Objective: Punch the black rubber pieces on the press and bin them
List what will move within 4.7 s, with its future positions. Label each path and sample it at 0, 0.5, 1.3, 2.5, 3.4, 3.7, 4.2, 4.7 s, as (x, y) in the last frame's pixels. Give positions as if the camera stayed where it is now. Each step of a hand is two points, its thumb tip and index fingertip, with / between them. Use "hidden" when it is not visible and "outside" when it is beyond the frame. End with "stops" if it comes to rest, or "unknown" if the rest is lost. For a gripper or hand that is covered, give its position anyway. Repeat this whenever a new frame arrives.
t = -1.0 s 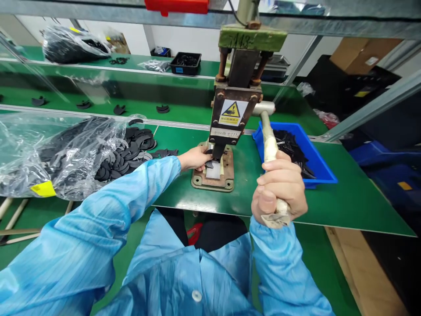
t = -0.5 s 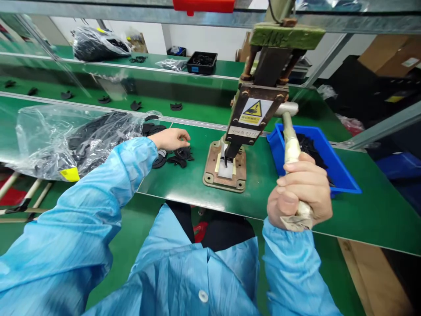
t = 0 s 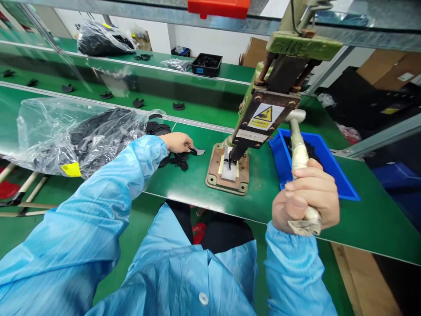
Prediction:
cream-wrapped press lever: (299, 156) (297, 158) (298, 158) hidden (413, 93) stops
curved black rubber piece: (229, 161) (229, 161) (227, 161) (225, 158) (230, 204) (229, 209) (215, 209) (220, 205)
left hand: (189, 152)/(192, 150) (210, 153)/(204, 155) (225, 157)/(217, 158) (229, 159)/(222, 159) (232, 197)/(221, 194) (234, 204)/(222, 199) (223, 193)/(210, 190) (226, 198)/(215, 194)

